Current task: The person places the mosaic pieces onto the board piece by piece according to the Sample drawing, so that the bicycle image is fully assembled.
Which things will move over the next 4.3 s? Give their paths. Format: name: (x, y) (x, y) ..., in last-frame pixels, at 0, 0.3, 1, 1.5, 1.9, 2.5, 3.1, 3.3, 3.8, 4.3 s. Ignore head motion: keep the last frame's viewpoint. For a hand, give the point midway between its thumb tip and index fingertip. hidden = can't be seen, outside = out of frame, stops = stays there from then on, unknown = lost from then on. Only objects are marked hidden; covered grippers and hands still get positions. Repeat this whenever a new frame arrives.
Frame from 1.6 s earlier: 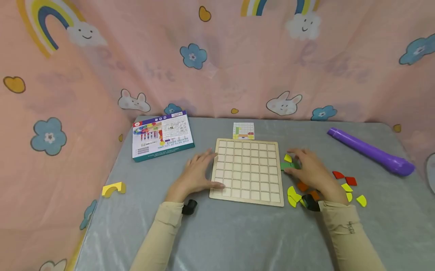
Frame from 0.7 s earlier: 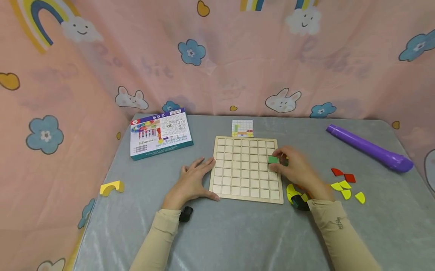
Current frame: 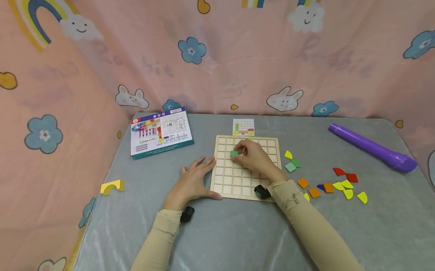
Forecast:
green square tile: (290, 167) (290, 167) (290, 167) (290, 167) (290, 167) (275, 158) (240, 155) (237, 156) (229, 162) (229, 163)
left hand: (225, 177) (226, 176) (226, 177) (225, 177) (224, 171) (222, 162) stops
right hand: (239, 155) (235, 156) (243, 156) (282, 159) (291, 167) (279, 160) (246, 156) (243, 157) (234, 163) (248, 161)

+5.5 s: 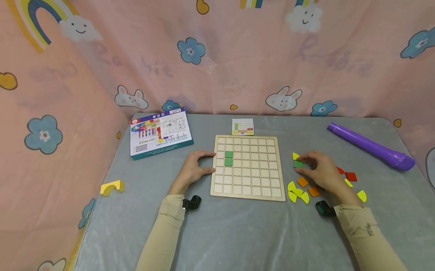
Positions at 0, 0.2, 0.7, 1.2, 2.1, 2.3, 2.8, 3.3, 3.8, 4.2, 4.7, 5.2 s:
green square tile: (298, 164) (297, 165) (280, 160) (244, 160) (228, 171) stops
yellow quarter-circle tile: (295, 156) (295, 156) (295, 156) (295, 156) (295, 156) (295, 156) (296, 156) (296, 156) (287, 154) (254, 154) (237, 154) (237, 155)
right hand: (301, 165) (301, 166) (284, 161) (248, 162) (236, 171) (246, 169) (283, 161) (299, 156) (290, 155) (258, 155) (241, 156) (244, 158)

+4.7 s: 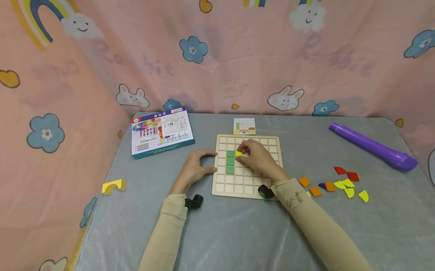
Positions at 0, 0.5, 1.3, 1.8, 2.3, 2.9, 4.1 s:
yellow quarter-circle tile: (293, 186) (293, 186) (293, 186) (293, 185) (291, 182) (239, 175) (220, 179)
right hand: (243, 155) (246, 157) (280, 169) (296, 184) (293, 181) (246, 172) (230, 175)

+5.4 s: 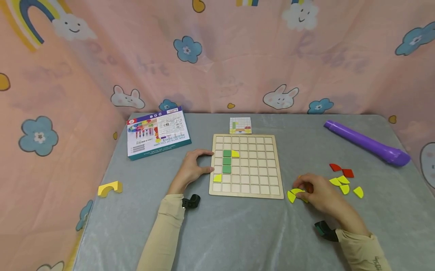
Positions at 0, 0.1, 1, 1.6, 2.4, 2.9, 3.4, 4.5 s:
yellow quarter-circle tile: (296, 191) (297, 191) (237, 176) (226, 179) stops
yellow quarter-circle tile: (291, 196) (291, 196) (291, 196) (291, 196) (291, 196) (291, 196) (288, 197) (217, 186)
right hand: (299, 191) (299, 192) (244, 174) (231, 176) (267, 188) (296, 196) (294, 197) (225, 187)

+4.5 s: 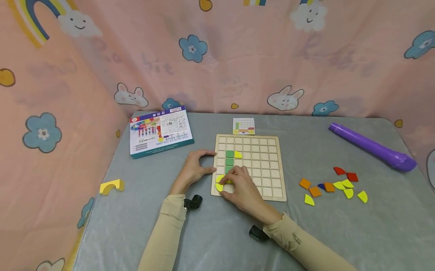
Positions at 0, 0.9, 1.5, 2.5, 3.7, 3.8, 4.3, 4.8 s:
yellow quarter-circle tile: (309, 200) (309, 200) (309, 199) (301, 200) (229, 188) stops
right hand: (227, 188) (274, 185) (308, 198) (304, 197) (237, 185) (236, 185) (235, 185) (262, 179)

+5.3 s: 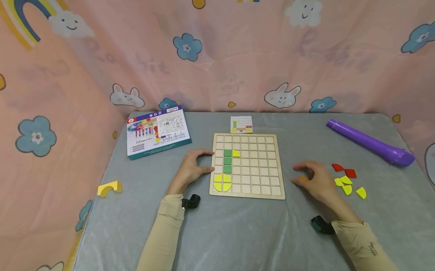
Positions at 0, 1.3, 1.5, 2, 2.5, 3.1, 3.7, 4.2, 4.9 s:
orange square tile: (303, 180) (268, 172) (253, 174) (237, 178) stops
orange square tile: (316, 190) (316, 190) (316, 190) (316, 190) (316, 190) (317, 190) (318, 189) (310, 189) (266, 183)
right hand: (297, 173) (277, 173) (262, 175) (246, 179) (248, 180) (287, 183) (322, 190) (316, 190) (273, 183)

